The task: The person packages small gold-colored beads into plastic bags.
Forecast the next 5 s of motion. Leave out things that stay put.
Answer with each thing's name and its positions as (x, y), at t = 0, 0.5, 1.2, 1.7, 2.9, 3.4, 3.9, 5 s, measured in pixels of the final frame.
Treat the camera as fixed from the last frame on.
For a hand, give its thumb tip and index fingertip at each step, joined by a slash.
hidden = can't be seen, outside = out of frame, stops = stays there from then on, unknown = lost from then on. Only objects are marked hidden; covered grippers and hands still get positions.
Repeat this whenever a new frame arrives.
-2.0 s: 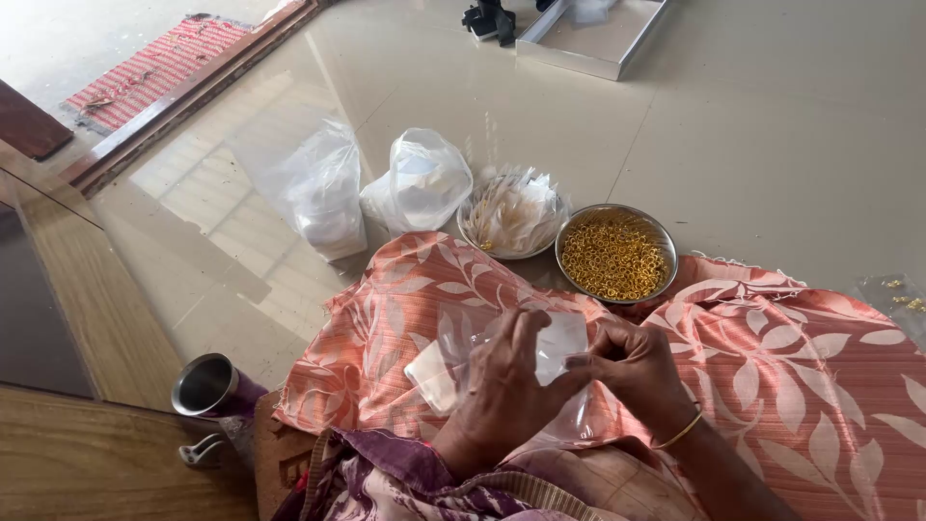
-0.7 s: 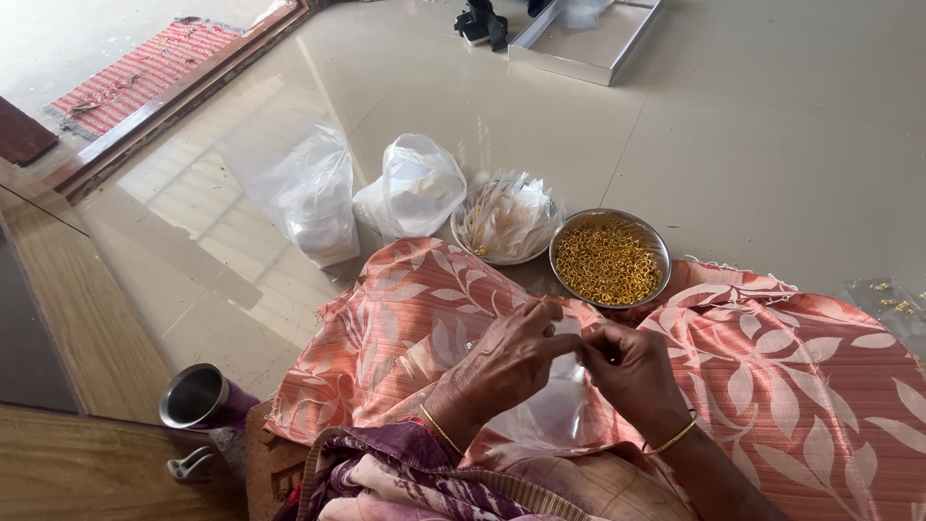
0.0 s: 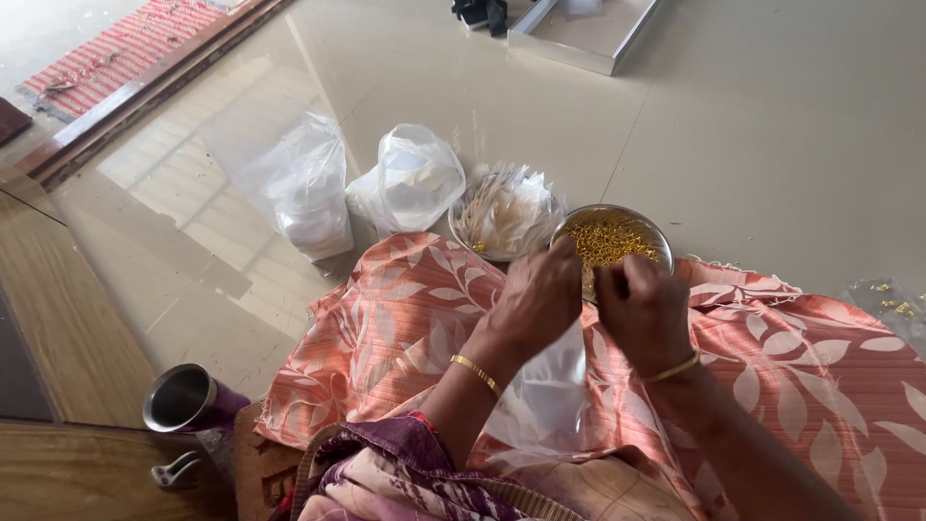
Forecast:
small clear plastic bag: (584, 287) (558, 255) (561, 261) (559, 263) (568, 255) (569, 263) (574, 258) (591, 246)
pinch of gold beads: hidden hidden (593, 268) (597, 246) (591, 251) (574, 250) (577, 253) (595, 251)
left hand: (575, 274)/(568, 283) (544, 249)/(548, 253) (545, 257)/(553, 253) (563, 274)/(549, 272) (555, 250)/(564, 245) (574, 263)/(570, 259) (565, 246)/(560, 252) (538, 277)/(524, 234)
right hand: (596, 267)/(622, 284) (591, 247)/(592, 242) (594, 271)/(585, 268) (617, 244)/(593, 229) (582, 270)/(584, 246) (597, 250)/(580, 238) (594, 246)/(587, 240) (601, 238)/(603, 240)

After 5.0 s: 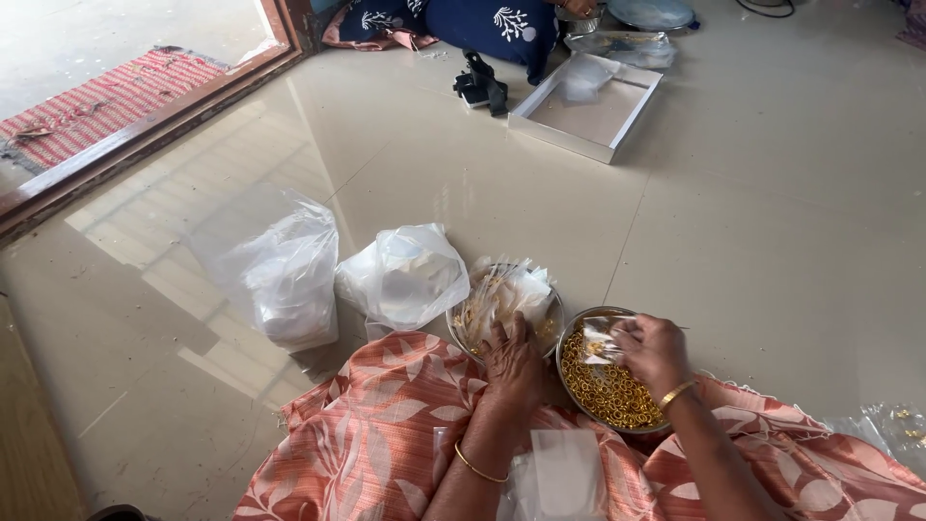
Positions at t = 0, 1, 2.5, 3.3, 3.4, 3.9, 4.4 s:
small clear plastic bag: hidden (581, 442) (598, 402) (588, 384) (592, 389) (592, 401) (588, 389)
left hand: (544, 371)/(529, 321) (521, 323)/(538, 317) (587, 385)/(592, 385) (573, 351)/(568, 384) (576, 366)/(582, 368) (580, 369)/(577, 379) (568, 348)/(566, 389)
right hand: (612, 332)/(615, 334) (577, 424)/(573, 399) (604, 375)/(620, 405) (603, 383)/(613, 400) (608, 378)/(625, 401) (633, 356)/(623, 404) (608, 379)/(618, 403)

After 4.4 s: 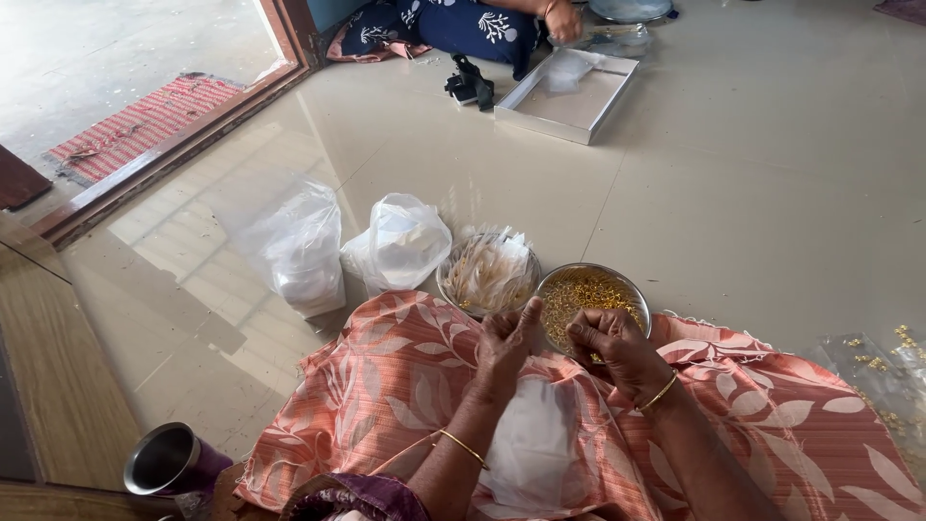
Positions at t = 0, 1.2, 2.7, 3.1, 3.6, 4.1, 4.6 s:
small clear plastic bag: (554, 336) (551, 339) (550, 349) (551, 335) (526, 349) (545, 352) (533, 350)
left hand: (536, 304)/(537, 339) (535, 324)/(544, 316) (528, 354)/(512, 331) (542, 339)/(546, 316) (517, 317)/(514, 337) (535, 331)/(542, 327) (524, 320)/(518, 336)
right hand: (569, 326)/(580, 345) (568, 332)/(583, 353) (566, 344)/(577, 356) (564, 329)/(591, 345) (554, 357)/(535, 359) (552, 342)/(570, 359) (554, 361)/(548, 362)

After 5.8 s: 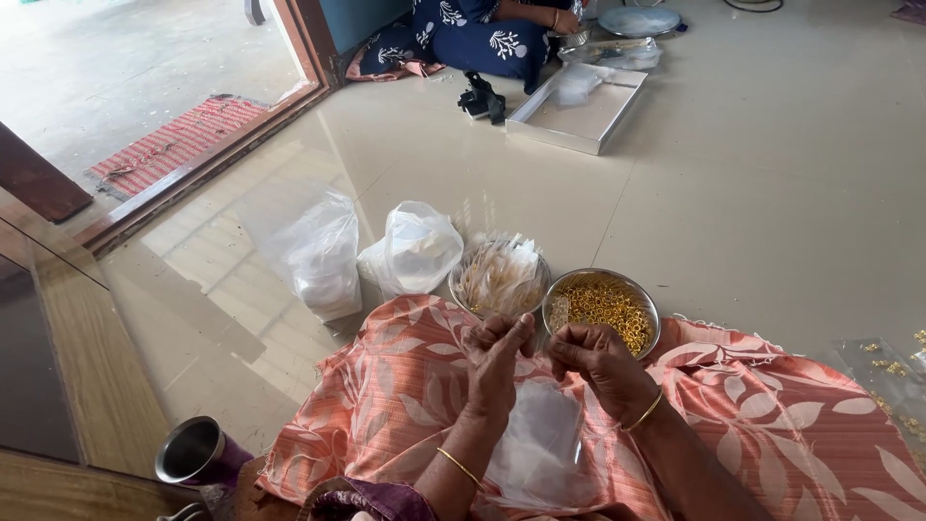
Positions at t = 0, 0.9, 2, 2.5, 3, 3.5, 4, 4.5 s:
small clear plastic bag: (546, 329) (545, 331) (546, 329) (541, 326) (544, 327) (414, 375) (439, 390) (451, 390)
left hand: (526, 319)/(529, 331) (527, 323)/(521, 344) (524, 321)/(521, 337) (531, 330)/(533, 335) (528, 324)/(531, 340) (396, 353)/(395, 376) (422, 385)/(399, 379) (440, 372)/(402, 356)
right hand: (551, 346)/(554, 360) (564, 336)/(557, 346) (555, 342)/(560, 363) (556, 335)/(568, 364) (554, 337)/(572, 358) (543, 405)/(551, 387) (551, 431)/(547, 407) (536, 437)/(527, 393)

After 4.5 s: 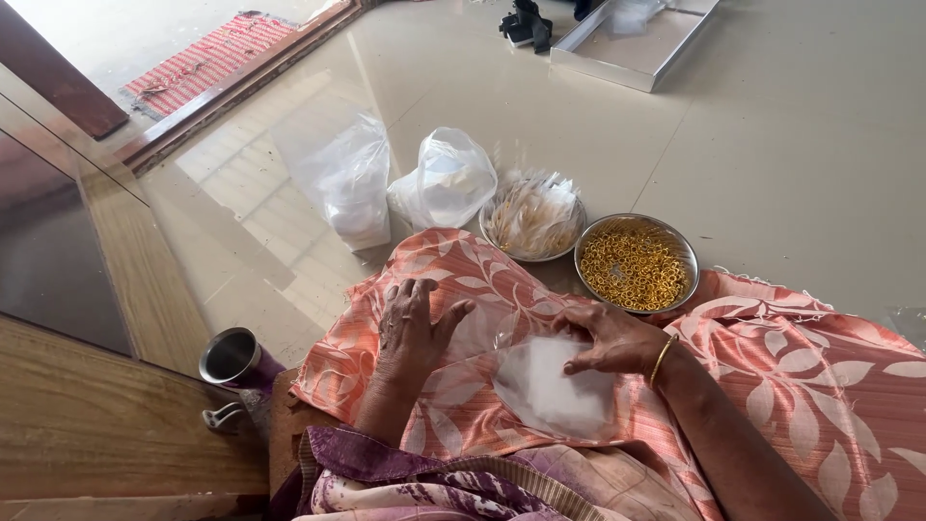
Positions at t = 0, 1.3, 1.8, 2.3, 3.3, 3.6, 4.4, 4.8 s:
small clear plastic bag: hidden (550, 313) (547, 304) (500, 319) (546, 320) (553, 320) (539, 319) (559, 314)
left hand: (471, 303)/(432, 285) (513, 341)/(481, 344) (523, 301)/(513, 299) (482, 301)/(484, 306) (540, 308)/(533, 330) (534, 297)/(540, 325) (523, 292)/(526, 311) (532, 308)/(545, 300)
right hand: (563, 373)/(557, 330) (578, 316)/(575, 313) (577, 297)/(574, 307) (563, 334)/(569, 340) (558, 318)/(555, 327) (559, 311)/(574, 326) (564, 308)/(556, 318) (576, 288)/(572, 298)

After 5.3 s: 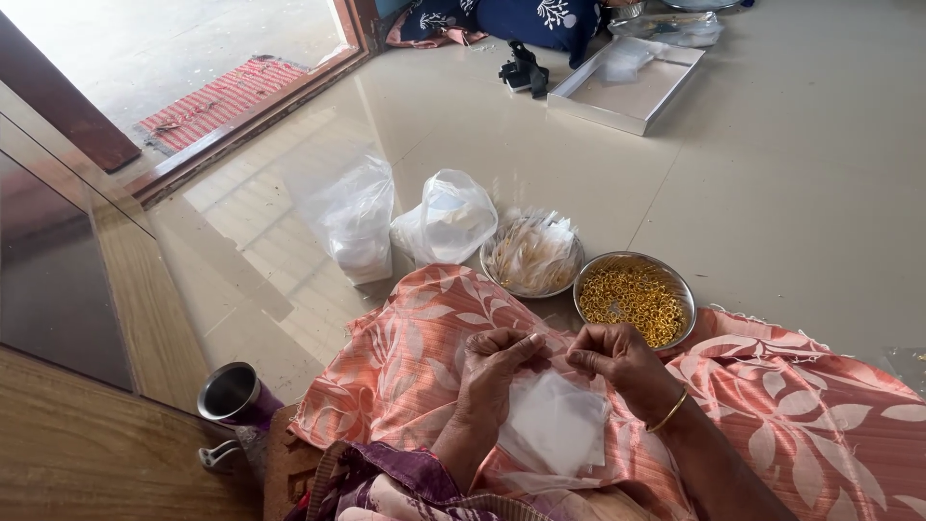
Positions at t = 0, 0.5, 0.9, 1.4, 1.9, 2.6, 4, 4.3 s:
small clear plastic bag: (557, 356) (563, 357) (555, 355) (558, 357) (554, 362) (570, 358) (576, 353) (600, 338)
left hand: (533, 338)/(538, 344) (567, 346)/(551, 351) (538, 339)/(537, 361) (536, 340)/(546, 359) (548, 342)/(542, 367) (533, 339)/(545, 352) (561, 356)/(562, 338) (587, 356)/(591, 357)
right hand: (568, 356)/(574, 365) (559, 357)/(580, 358) (558, 349)/(569, 327) (573, 355)/(572, 357) (567, 349)/(558, 346) (582, 330)/(593, 364) (572, 355)/(575, 339) (617, 350)/(612, 321)

